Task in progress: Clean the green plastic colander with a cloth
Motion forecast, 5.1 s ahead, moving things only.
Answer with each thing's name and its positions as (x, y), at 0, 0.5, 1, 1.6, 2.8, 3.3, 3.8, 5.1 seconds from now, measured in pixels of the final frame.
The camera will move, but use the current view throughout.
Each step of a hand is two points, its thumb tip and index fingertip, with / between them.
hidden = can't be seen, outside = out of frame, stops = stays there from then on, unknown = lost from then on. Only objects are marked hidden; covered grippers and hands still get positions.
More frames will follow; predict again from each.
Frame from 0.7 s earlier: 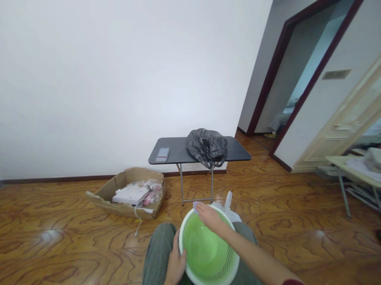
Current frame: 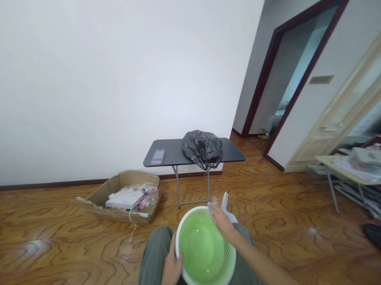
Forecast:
small lilac cloth: (212, 207) (179, 220) (214, 209) hidden (226, 229) (227, 247) (227, 269) (180, 219)
right hand: (214, 215)/(207, 206) (183, 229)/(177, 221) (220, 219)/(212, 210) unknown

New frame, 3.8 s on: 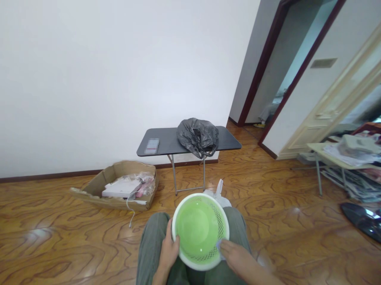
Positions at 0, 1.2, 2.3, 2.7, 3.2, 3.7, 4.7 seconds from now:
small lilac cloth: (220, 247) (176, 206) (198, 197) (205, 193) (185, 198) (203, 194) (176, 206)
right hand: (227, 252)/(217, 246) (179, 216)/(172, 209) unknown

